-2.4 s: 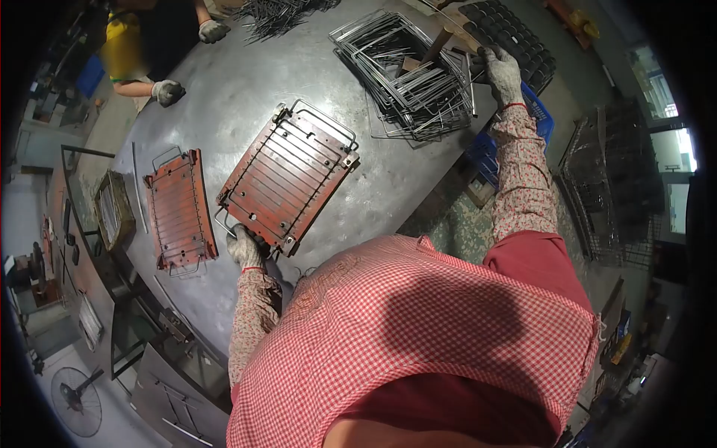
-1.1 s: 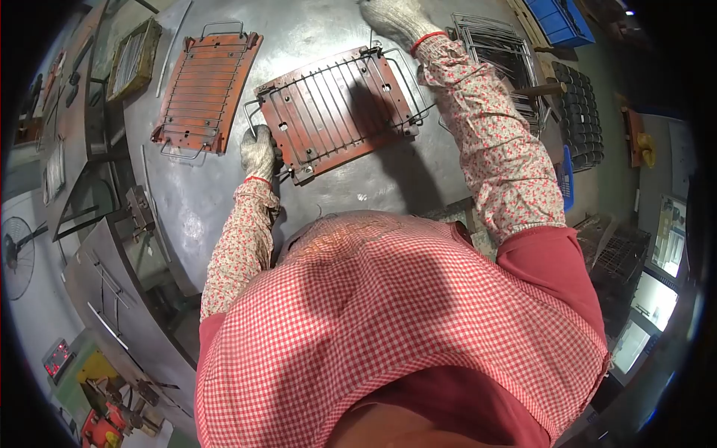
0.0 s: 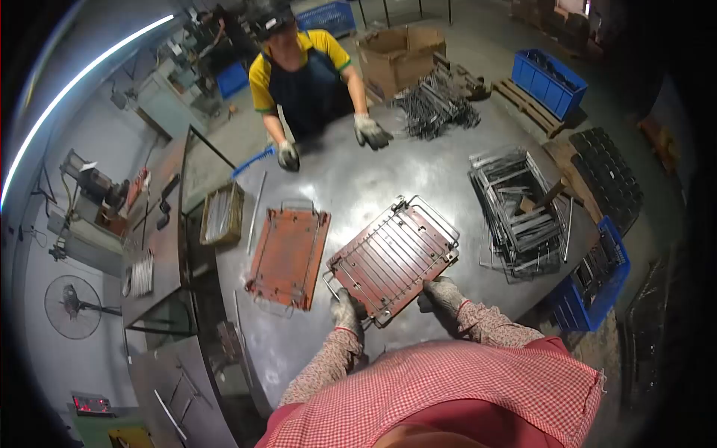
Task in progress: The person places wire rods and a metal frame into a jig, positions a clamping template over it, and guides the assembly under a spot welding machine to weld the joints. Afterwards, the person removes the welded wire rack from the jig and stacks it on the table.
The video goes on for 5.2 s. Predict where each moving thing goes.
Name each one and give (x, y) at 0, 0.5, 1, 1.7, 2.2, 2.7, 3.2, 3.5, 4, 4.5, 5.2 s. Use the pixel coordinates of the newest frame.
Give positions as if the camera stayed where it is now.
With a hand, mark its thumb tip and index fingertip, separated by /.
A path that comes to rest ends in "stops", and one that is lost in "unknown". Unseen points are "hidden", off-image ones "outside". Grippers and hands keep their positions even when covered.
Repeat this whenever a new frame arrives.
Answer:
red-brown jig board with handles: (390, 261) (321, 176) stops
orange-red jig board with handles: (288, 256) (288, 256) (291, 263) (311, 340) (313, 319) (311, 352) (309, 350) (307, 353) (297, 368) (285, 377) outside
flat-bar metal clamping template: (179, 401) (179, 401) (179, 401) (179, 401) (183, 400) (273, 361) (299, 357) (299, 358) (295, 370) (280, 382) outside
wire rack of parallel rods: (288, 256) (288, 256) (291, 263) (311, 340) (311, 346) (311, 352) (309, 350) (307, 353) (297, 368) (285, 377) outside
thin rectangular wire frame: (390, 259) (384, 199) (384, 199) hidden hidden hidden hidden hidden hidden hidden hidden
left hand: (344, 287)/(348, 292) (272, 303)/(258, 306) (268, 301)/(274, 304) (277, 365)/(286, 367) (272, 376)/(285, 375) (259, 376)/(270, 377) (270, 377)/(269, 379) (269, 378)/(269, 380) (261, 394)/(258, 394) (245, 411)/(249, 413) outside
right hand: (422, 284)/(419, 284) (431, 260)/(431, 255) (433, 282)/(431, 277) (274, 351)/(275, 343) (189, 392)/(192, 379) (308, 343)/(310, 334) (323, 334)/(332, 325) (323, 338)/(331, 323) (315, 354)/(332, 337) (292, 361)/(305, 354) (227, 419)/(230, 406)

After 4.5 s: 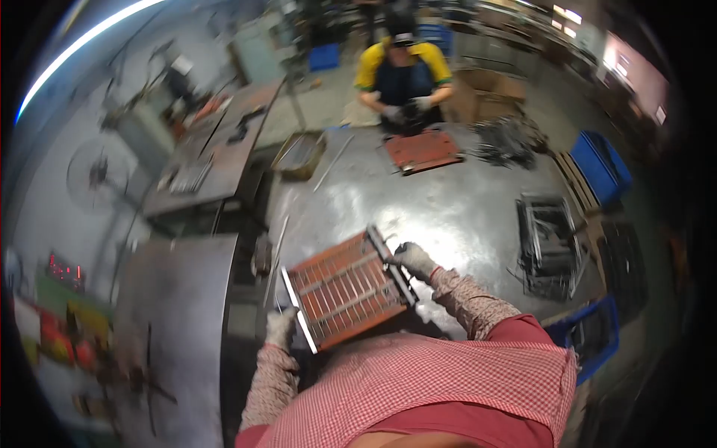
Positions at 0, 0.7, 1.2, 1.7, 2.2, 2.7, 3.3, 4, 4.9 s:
orange-red jig board with handles: (347, 289) (277, 359) (240, 353) (245, 338) (245, 339) (245, 368) (239, 375) (241, 354) (246, 338)
flat-bar metal clamping template: (348, 288) (277, 357) (239, 350) (242, 337) (241, 337) (243, 365) (237, 371) (239, 353) (242, 338)
wire rack of parallel rods: (347, 289) (276, 362) (239, 356) (242, 341) (241, 343) (241, 370) (233, 376) (237, 358) (241, 343)
left hand: (294, 309)/(292, 315) (261, 405)/(260, 410) (229, 398)/(232, 406) (236, 382)/(239, 387) (226, 384)/(230, 390) (226, 409)/(230, 415) (225, 423)/(233, 422) (227, 403)/(221, 419) (231, 385)/(227, 397)
right hand: (386, 260)/(394, 261) (280, 305)/(287, 295) (232, 309)/(237, 298) (241, 298)/(245, 283) (231, 294)/(237, 280) (228, 323)/(233, 304) (217, 332)/(219, 309) (236, 311)/(234, 289) (230, 294)/(234, 284)

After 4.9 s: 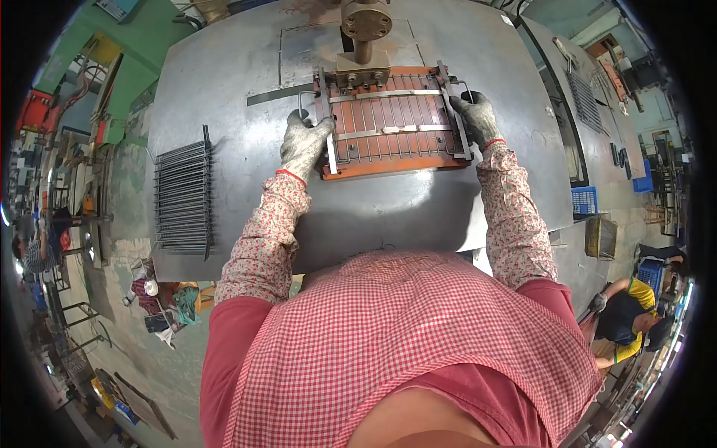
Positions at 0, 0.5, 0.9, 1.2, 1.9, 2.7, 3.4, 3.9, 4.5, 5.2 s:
orange-red jig board with handles: (393, 121) (347, 129) (365, 137) (389, 170) (381, 170) (396, 188) (396, 188) (396, 188) (392, 187) (412, 280)
flat-bar metal clamping template: (392, 115) (350, 118) (353, 134) (395, 178) (548, 157) (539, 186) stops
wire rack of parallel rods: (393, 121) (350, 127) (358, 139) (394, 178) (399, 181) (405, 184) (414, 189) (227, 215) (182, 201) (248, 321)
left hand: (331, 121)/(303, 116) (276, 130)/(263, 130) (290, 142)/(277, 144) (315, 128)/(288, 121) (319, 123)/(295, 124) (325, 125)/(307, 138) (330, 124)/(323, 135) (186, 232)/(188, 222) (160, 244)/(168, 254) (332, 300)/(336, 286)
right hand: (453, 97)/(462, 98) (408, 99)/(422, 97) (424, 118)/(450, 109) (457, 164)/(470, 134) (549, 160)/(564, 159) (442, 109)/(458, 112) (461, 102)/(463, 107) (483, 135)/(484, 127) (482, 151)/(483, 143) (490, 276)/(492, 267)

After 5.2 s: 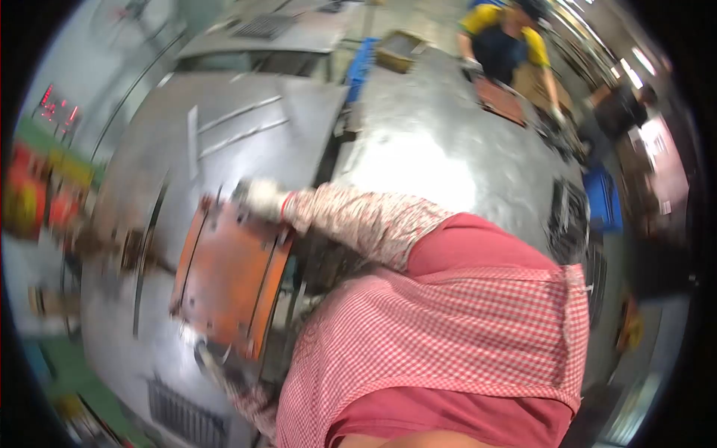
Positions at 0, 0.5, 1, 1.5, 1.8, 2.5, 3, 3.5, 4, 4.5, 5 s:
orange-red jig board with handles: (231, 276) (269, 242) (333, 191) (347, 191) (348, 190) (347, 184) (348, 186) (350, 187) (353, 188) (354, 184) (354, 192)
thin rectangular wire frame: hidden hidden hidden (494, 236) (500, 177) (351, 171) (348, 171) (350, 188) (353, 186) (355, 183) (356, 190)
left hand: (195, 349)/(199, 340) (194, 246)/(201, 249) (270, 164)/(275, 174) (297, 173)/(294, 175) (296, 169)/(294, 174) (312, 169)/(295, 172) (312, 175)/(293, 174) (315, 176)/(300, 179) (309, 173)/(295, 157) (336, 185)/(331, 191) (328, 183)/(324, 188)
right hand: (237, 202)/(236, 197) (320, 221)/(327, 222) (493, 236)/(503, 245) (529, 247)/(527, 253) (533, 219)/(529, 218) (374, 131)/(378, 134) (372, 131)/(383, 122) (345, 236)/(346, 245) (396, 177)/(405, 177) (406, 178)/(416, 172) (403, 195)/(417, 200)

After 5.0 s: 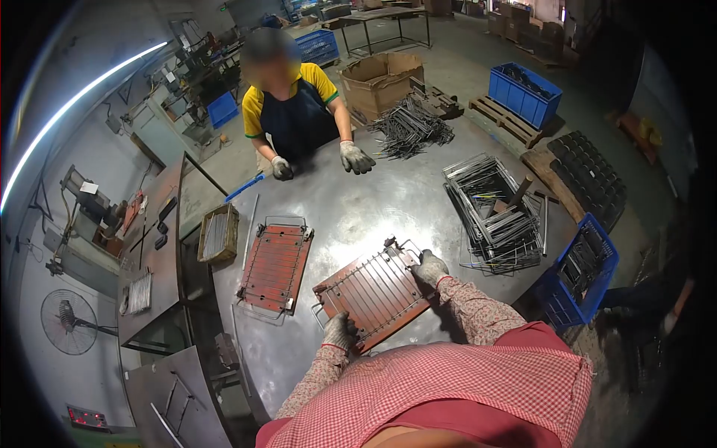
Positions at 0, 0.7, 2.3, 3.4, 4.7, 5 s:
red-brown jig board with handles: (274, 267) (274, 267) (274, 267) (284, 387) (282, 364) (283, 364)
orange-red jig board with handles: (372, 297) (383, 291) (356, 140) stops
flat-bar metal clamping template: (176, 409) (176, 409) (176, 409) (181, 402) (292, 351) (295, 352)
thin rectangular wire frame: (372, 295) (354, 265) (358, 257) hidden hidden hidden
left hand: (346, 311)/(345, 318) (322, 306)/(300, 306) (259, 316)/(270, 317) (287, 383)/(284, 380) (275, 388)/(273, 394) (281, 390)/(274, 396)
right hand: (412, 267)/(427, 257) (383, 284)/(374, 285) (403, 266)/(401, 265) (188, 393)/(188, 378) (309, 318)/(318, 310) (312, 322)/(320, 313)

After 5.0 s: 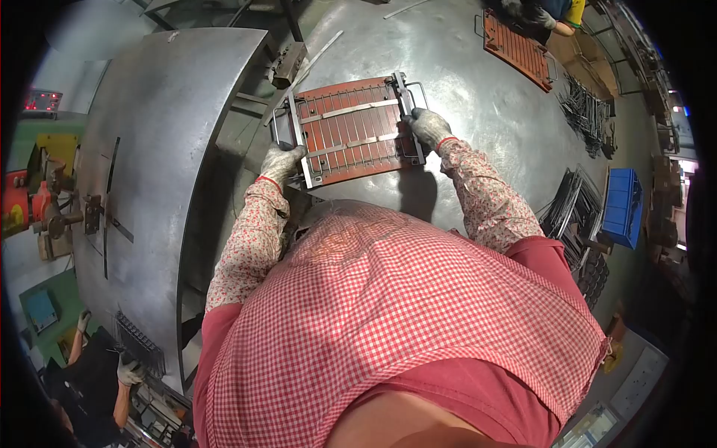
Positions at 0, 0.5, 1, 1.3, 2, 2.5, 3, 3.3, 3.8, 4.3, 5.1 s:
red-brown jig board with handles: (352, 129) (412, 148) (319, 157) (206, 190) (165, 191) (172, 176) (171, 178) (160, 216) (161, 219) (127, 222) (165, 199)
flat-bar metal clamping template: (351, 125) (414, 153) (317, 173) (194, 198) (149, 196) (151, 186) (150, 186) (146, 218) (146, 223) (115, 230) (147, 208)
left hand: (305, 150)/(282, 149) (375, 165)/(348, 160) (286, 223)/(258, 239) (187, 251)/(188, 257) (144, 242)/(150, 247) (148, 231)/(151, 240) (149, 232)/(153, 240) (146, 267)/(150, 274) (144, 271)/(151, 273) (159, 238)/(166, 229) (146, 248)/(144, 260)
right hand: (404, 119)/(413, 120) (462, 127)/(470, 135) (382, 96)/(392, 95) (221, 129)/(235, 120) (171, 132)/(186, 121) (179, 117)/(195, 103) (176, 121)/(191, 105) (160, 166)/(178, 143) (162, 163)/(176, 144) (150, 164)/(149, 135) (168, 138)/(179, 128)

